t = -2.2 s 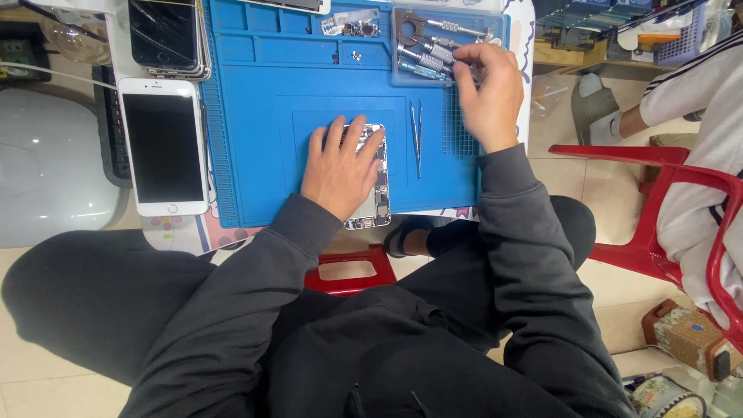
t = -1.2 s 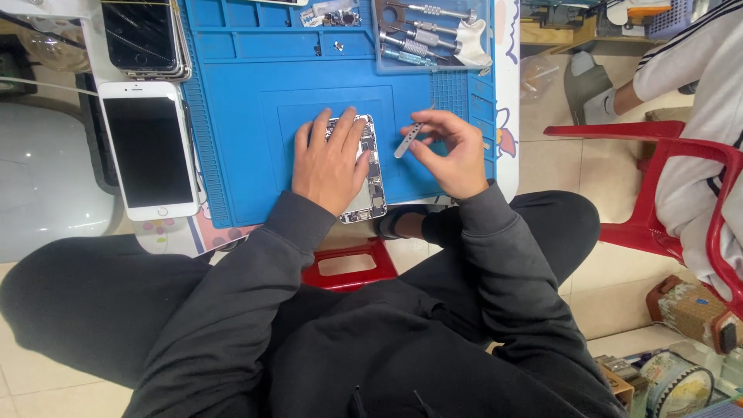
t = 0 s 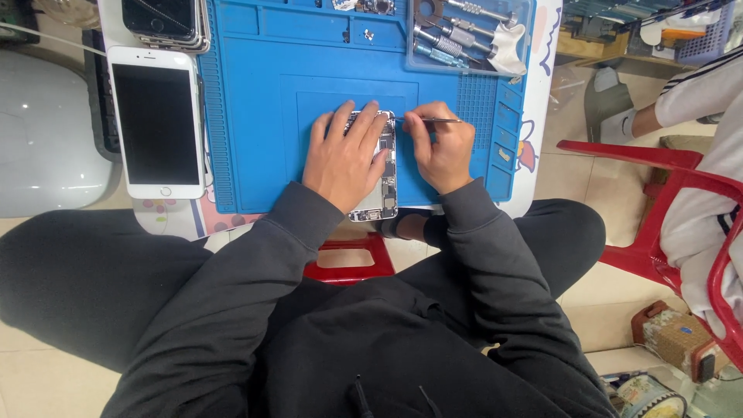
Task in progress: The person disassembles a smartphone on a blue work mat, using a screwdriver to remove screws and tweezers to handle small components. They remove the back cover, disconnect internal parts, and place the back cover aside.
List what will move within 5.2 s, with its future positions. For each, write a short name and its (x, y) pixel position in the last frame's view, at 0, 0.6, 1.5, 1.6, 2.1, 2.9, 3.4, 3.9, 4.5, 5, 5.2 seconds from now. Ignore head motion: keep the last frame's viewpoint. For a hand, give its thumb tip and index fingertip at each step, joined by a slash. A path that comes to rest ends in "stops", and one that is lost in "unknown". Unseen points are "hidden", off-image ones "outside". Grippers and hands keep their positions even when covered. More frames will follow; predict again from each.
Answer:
silver precision screwdriver: (464, 38) (464, 38) (464, 38) (464, 38) (464, 38) (507, 59) (456, 111) (449, 98) (443, 97) (424, 102) (422, 102)
left hand: (385, 150)/(385, 119) (386, 150)/(384, 119) (385, 149)/(390, 121) (384, 149)/(390, 121) (387, 149)/(385, 115) (386, 155)/(381, 128) (401, 171)/(389, 126) stops
right hand: (410, 113)/(410, 120) (412, 112)/(411, 120) (433, 107)/(430, 104) (426, 122)/(427, 102) (491, 55)/(485, 49) (500, 53)/(506, 53) (442, 118)/(449, 106) (435, 102)/(434, 94) (425, 100)/(423, 97) (408, 108)/(411, 101) (407, 108)/(409, 100)

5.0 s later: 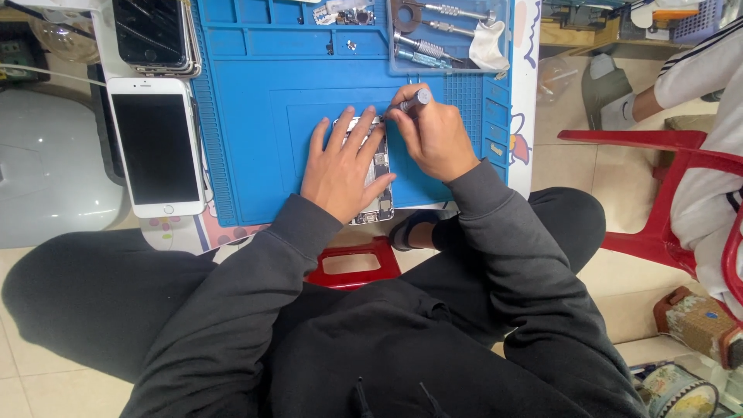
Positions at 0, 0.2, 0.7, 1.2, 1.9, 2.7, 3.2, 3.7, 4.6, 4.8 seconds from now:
silver precision screwdriver: (410, 103) (408, 103) (404, 108) (391, 113) (392, 110) (390, 112) (393, 111) (401, 108) (452, 35) (451, 31)
right hand: (395, 110)/(397, 103) (394, 111)/(395, 103) (383, 111)/(394, 106) (398, 89)/(384, 93) (393, 88)/(388, 74) (384, 87)/(383, 87) (384, 90)/(391, 83) (412, 84)/(396, 75) (465, 42)/(462, 38) (468, 37)/(467, 40)

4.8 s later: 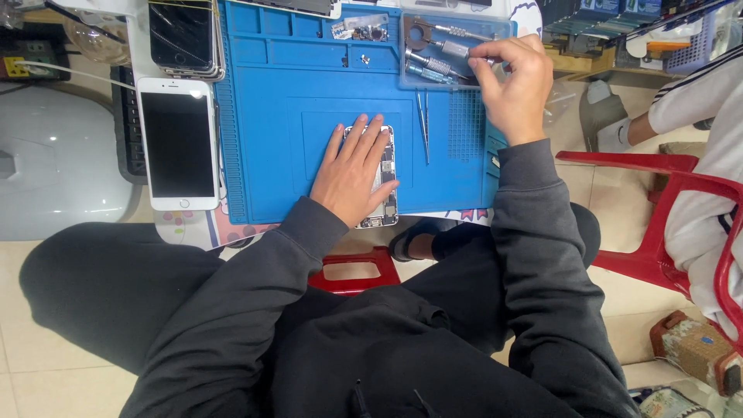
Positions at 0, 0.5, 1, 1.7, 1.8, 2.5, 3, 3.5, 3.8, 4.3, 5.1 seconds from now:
black phone battery: hidden hidden outside outside outside outside outside outside (407, 139) (378, 146) (368, 143)
left hand: (401, 184)/(388, 131) (393, 185)/(372, 128) (367, 241)/(386, 197) (360, 211)/(375, 168) (362, 208)/(370, 172) (371, 198)/(377, 160) (374, 204)/(386, 155) (385, 177)/(383, 145) (377, 147)/(377, 125) (370, 156)/(360, 126) (359, 157)/(352, 138)
right hand: (475, 56)/(473, 58) (469, 65)/(467, 59) (480, 61)/(477, 63) (551, 72)/(551, 72) (540, 58)/(537, 62) outside (471, 3)/outside (512, 14)/(520, 1) (403, 170)/(419, 127) (387, 155)/(394, 141) (380, 151)/(387, 134)

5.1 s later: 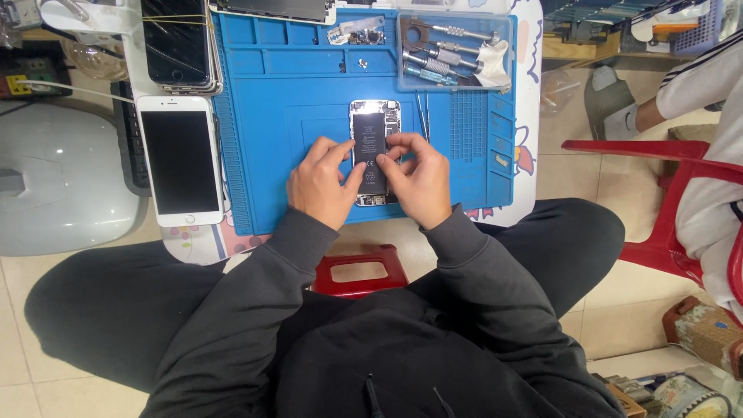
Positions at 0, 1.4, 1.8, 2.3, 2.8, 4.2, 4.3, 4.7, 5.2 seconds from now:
opened phone body: (376, 152) (359, 153) (312, 160) (294, 156) (275, 137) (269, 134) stops
black phone battery: (369, 153) (352, 158) (300, 168) (262, 140) stops
phone screen assembly with metal backplate: (274, 8) (274, 8) (274, 8) (274, 8) (274, 8) (353, 61) (376, 100) (385, 167) (382, 162)
left hand: (361, 165)/(354, 146) (361, 185)/(345, 151) (323, 192)/(299, 158) (360, 228)/(354, 197) (365, 223)/(360, 196) (376, 182)/(372, 151) (368, 170)/(360, 136) (359, 178)/(340, 130) (343, 157)/(339, 142)
right hand: (382, 158)/(389, 141) (391, 157)/(386, 154) (338, 174)/(334, 154) (311, 205)/(323, 175) (281, 191)/(293, 141) (375, 103)/(363, 24) (394, 139)/(389, 68) (391, 198)/(402, 148) (387, 191)/(395, 145)

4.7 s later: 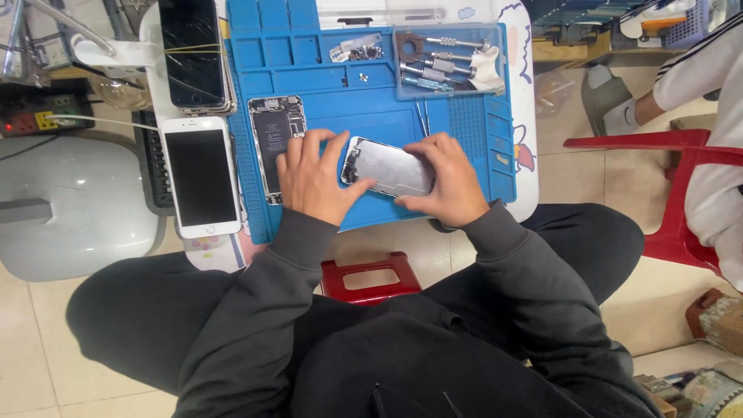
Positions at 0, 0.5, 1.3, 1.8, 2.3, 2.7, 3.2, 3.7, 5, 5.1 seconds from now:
phone screen assembly with metal backplate: (390, 170) (387, 165) (384, 163) (378, 157) stops
left hand: (367, 182)/(346, 138) (350, 164)/(345, 150) (338, 163)/(344, 149) (340, 181)/(343, 172) (340, 181)/(340, 169) (342, 183)/(340, 155) (341, 183)/(340, 155) (341, 184)/(330, 150) stops
right hand: (398, 199)/(406, 151) (393, 193)/(399, 148) (415, 193)/(425, 151) (418, 178)/(419, 133) (413, 176)/(420, 143) (406, 175)/(419, 144) (411, 159)/(418, 147) (413, 157)/(420, 146) (412, 155)/(416, 141) (412, 155)/(416, 140)

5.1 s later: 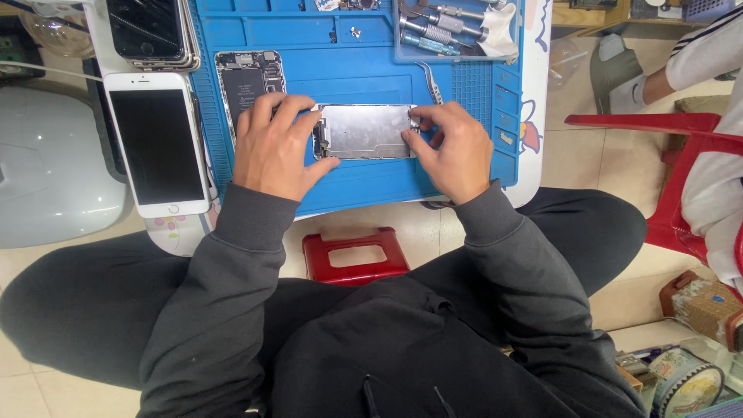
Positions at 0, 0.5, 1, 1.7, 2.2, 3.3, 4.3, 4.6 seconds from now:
phone screen assembly with metal backplate: (366, 131) (369, 131) (369, 135) (387, 141) (383, 144) (370, 132) (372, 159) (372, 158)
left hand: (330, 159)/(316, 119) (363, 152)/(342, 102) (363, 157)/(344, 114) (368, 140)/(368, 140) (376, 135)/(375, 134) (357, 138)/(351, 146) (368, 171)/(344, 123) (369, 167)/(344, 120)
right hand: (409, 131)/(414, 114) (396, 142)/(417, 106) (394, 152)/(419, 109) (421, 139)/(413, 135) (415, 142)/(420, 116) (410, 115)/(396, 127) (397, 125)/(395, 103) (388, 131)/(394, 103)

